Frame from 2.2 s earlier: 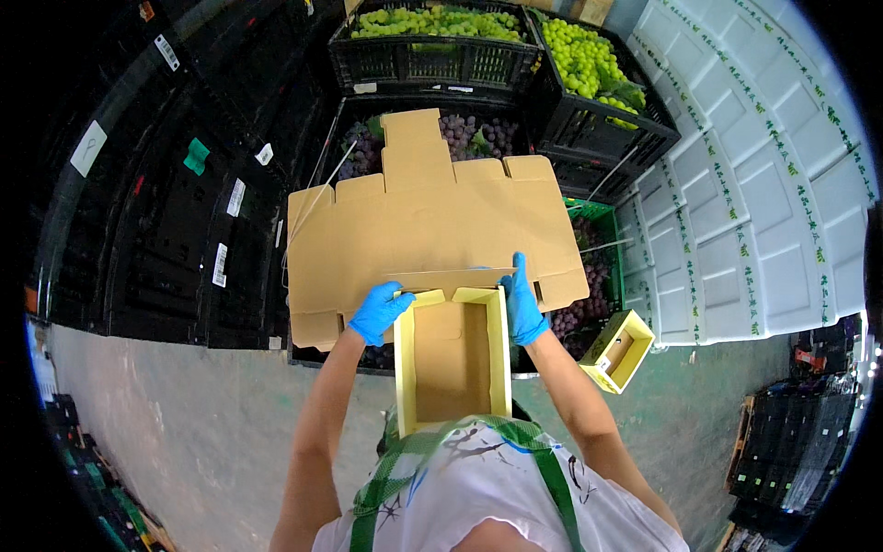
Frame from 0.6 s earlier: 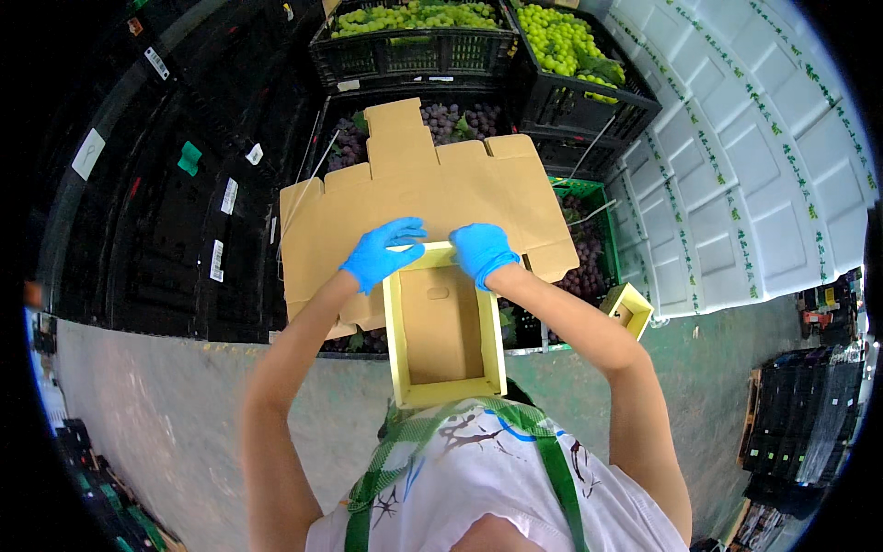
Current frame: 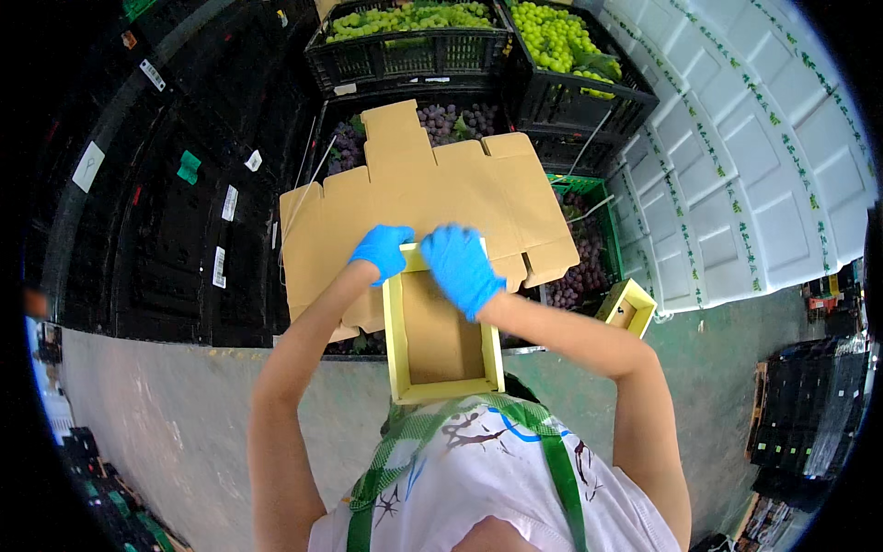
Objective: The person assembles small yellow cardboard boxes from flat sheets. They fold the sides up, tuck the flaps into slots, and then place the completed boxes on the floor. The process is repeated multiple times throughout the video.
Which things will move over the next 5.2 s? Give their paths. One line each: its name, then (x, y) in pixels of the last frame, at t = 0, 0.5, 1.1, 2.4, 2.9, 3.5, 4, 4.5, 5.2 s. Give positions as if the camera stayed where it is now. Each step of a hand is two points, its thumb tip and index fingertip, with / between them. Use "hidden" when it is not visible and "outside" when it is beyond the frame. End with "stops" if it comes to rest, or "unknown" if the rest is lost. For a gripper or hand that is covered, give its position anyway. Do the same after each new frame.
yellow cardboard box: (443, 323) (458, 327) (453, 322) (461, 332) (469, 333) (466, 332) (439, 330) (435, 316) (458, 285)
left hand: (405, 254)/(413, 243) (428, 269)/(436, 263) (364, 249)/(371, 231) (397, 252)/(414, 251) (401, 250)/(417, 249) (481, 271)/(474, 233) (466, 253)/(473, 226) (453, 242)/(459, 211) (405, 331)/(398, 303)
right hand: (447, 261)/(446, 253) (425, 295)/(416, 276) (548, 200)/(530, 197) (423, 259)/(405, 220) (428, 257)/(414, 230) (496, 313)/(506, 268) (477, 320)/(495, 274) (467, 300)/(484, 256) (446, 370)/(436, 348)

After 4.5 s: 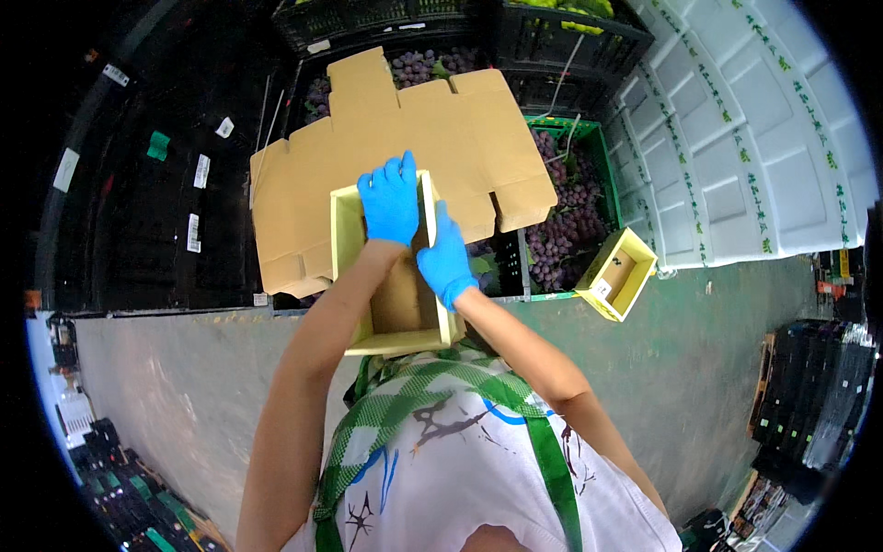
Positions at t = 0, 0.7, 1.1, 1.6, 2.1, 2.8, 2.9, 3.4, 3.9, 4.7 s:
yellow cardboard box: (395, 265) (416, 230) (422, 236) (423, 240) (424, 235) (411, 227) (408, 227) (422, 233) (419, 238) (439, 235)
left hand: (410, 186)/(412, 152) (359, 282)/(355, 254) (364, 281)/(362, 259) (364, 285)/(362, 265) (361, 281)/(369, 262) (355, 170)/(382, 163) (345, 167)/(371, 159) (354, 149)/(380, 141) (360, 153)/(384, 141) (408, 157)/(409, 140)
right hand: (426, 247)/(445, 199) (403, 322)/(396, 299) (426, 327)/(394, 307) (402, 331)/(387, 299) (449, 260)/(473, 235) (439, 147)/(452, 140) (460, 140)/(461, 136) (483, 126)/(462, 128) (468, 135)/(446, 131) (467, 291)/(498, 254)

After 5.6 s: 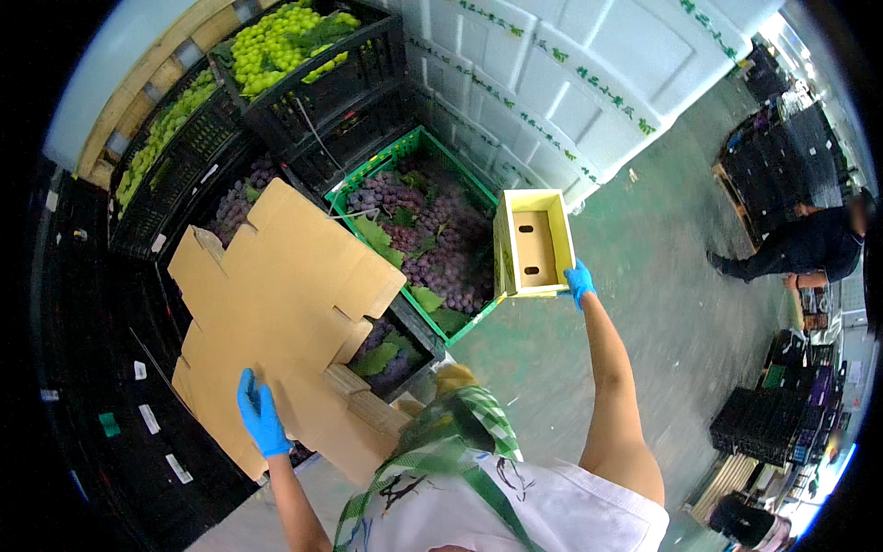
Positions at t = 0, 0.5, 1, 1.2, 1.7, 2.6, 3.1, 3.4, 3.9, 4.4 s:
yellow cardboard box: (534, 244) (508, 260) stops
yellow cardboard box: (283, 317) (275, 336) (278, 322) (281, 332) (282, 328) (277, 340) (263, 348) (258, 349) (245, 348) (287, 402)
left hand: (264, 389)/(247, 373) (255, 436)/(237, 443) (238, 433)/(240, 438) (230, 446)/(230, 446) (256, 408)/(229, 398) (233, 387)/(211, 371) (261, 396)/(234, 361) (283, 438)/(274, 399) (193, 398)/(182, 382) (316, 482)/(297, 469)
right hand: (565, 271)/(564, 254) (413, 259)/(414, 240) (367, 225)/(383, 212) (359, 218)/(385, 211) (339, 268)/(327, 237) (259, 298)/(270, 276) (256, 341)/(236, 319) (297, 357)/(280, 376) (209, 301)/(204, 283) (351, 429)/(329, 438)

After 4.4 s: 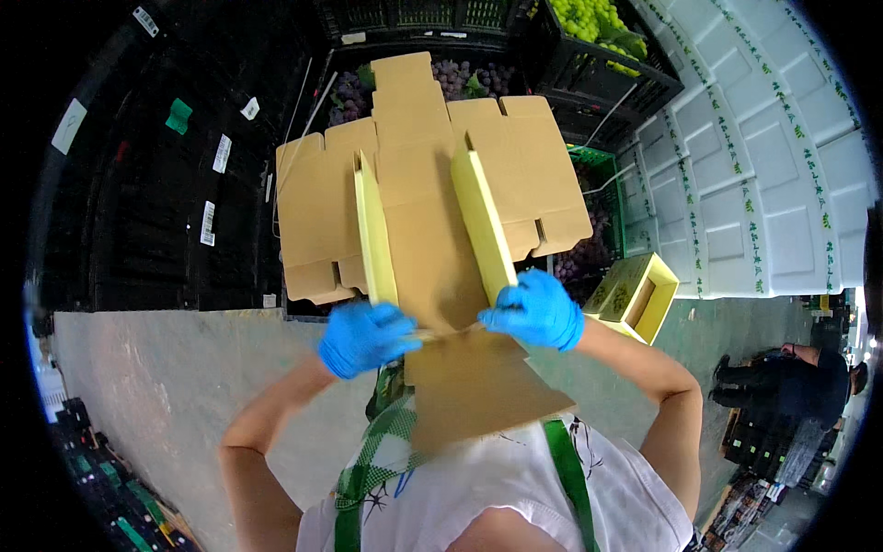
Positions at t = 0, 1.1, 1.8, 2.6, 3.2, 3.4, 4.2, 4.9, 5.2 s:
yellow cardboard box: (430, 255) (430, 174) (431, 164) (418, 168) (426, 233) (433, 238) (439, 297) (452, 299) (448, 303)
left hand: (408, 344)/(407, 319) (399, 215)/(387, 194) (415, 251)/(401, 235) (407, 264)/(408, 251) (381, 192)/(367, 155) (382, 194)/(382, 160) (403, 234)/(402, 217) (439, 243)/(446, 246) (409, 235)/(404, 228)
right hand: (505, 320)/(486, 313) (450, 224)/(471, 178) (455, 245)/(463, 231) (461, 259)/(456, 254) (462, 170)/(477, 144) (467, 176)/(464, 155) (453, 216)/(462, 201) (488, 184)/(472, 186) (467, 236)/(474, 212)

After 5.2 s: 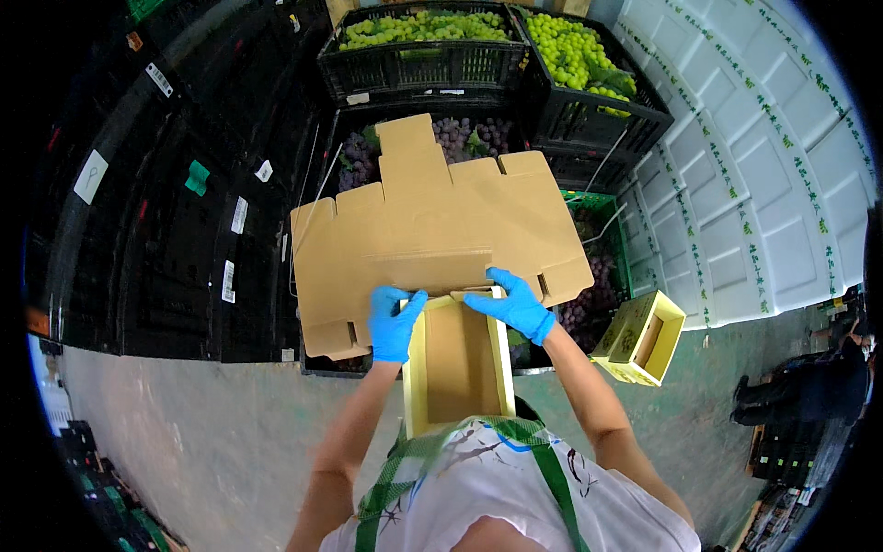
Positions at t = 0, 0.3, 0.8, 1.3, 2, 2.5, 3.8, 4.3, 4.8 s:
left hand: (417, 297)/(413, 291) (416, 293)/(417, 287) (429, 317)/(437, 285) (424, 324)/(431, 297) (432, 309)/(426, 294) (413, 296)/(413, 291) (422, 310)/(446, 285) (422, 303)/(453, 283) (449, 298)/(458, 262)
right hand: (471, 296)/(477, 272) (478, 289)/(472, 277) (467, 315)/(461, 288) (467, 329)/(463, 288) (465, 299)/(463, 289) (477, 288)/(477, 285) (414, 335)/(403, 316) (412, 324)/(404, 308) (491, 294)/(497, 281)

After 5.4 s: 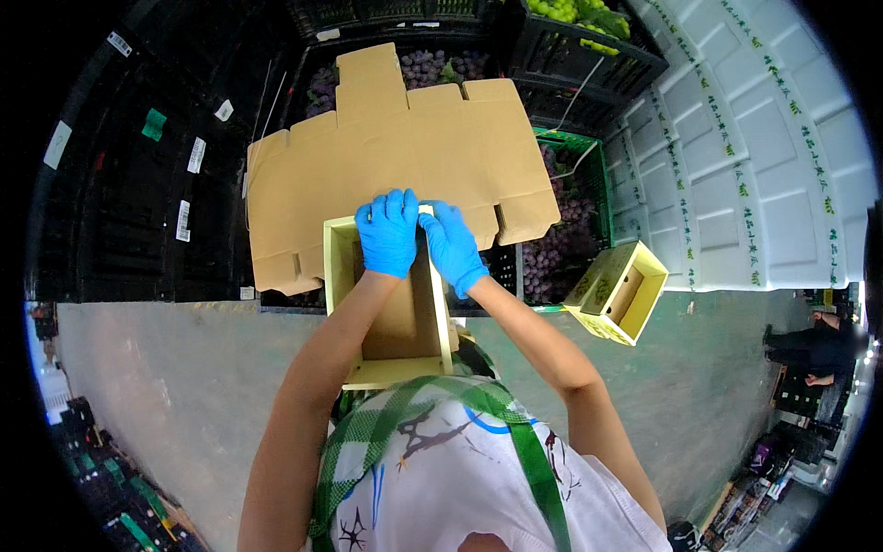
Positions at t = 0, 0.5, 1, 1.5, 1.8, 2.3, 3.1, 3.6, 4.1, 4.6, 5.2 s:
yellow cardboard box: (388, 298) (385, 294) (393, 302) (396, 265) (393, 246) (453, 232) (640, 290) (647, 292) stops
left hand: (405, 218)/(408, 191) (370, 222)/(357, 170) (334, 220)/(347, 203) (365, 320)/(356, 291) (345, 278)/(347, 254) (383, 271)/(381, 230) (374, 279)/(369, 253) (352, 289)/(339, 266) (291, 238)/(265, 234) (252, 224)/(244, 223) (329, 212)/(309, 186)
right hand: (423, 219)/(425, 206) (478, 191)/(469, 180) (450, 179)/(419, 181) (453, 303)/(458, 269) (453, 273)/(452, 245) (491, 289)/(509, 247) (647, 327)/(657, 319) (667, 320)/(677, 317) (522, 170)/(552, 158) (553, 157)/(567, 160) (480, 177)/(498, 153)

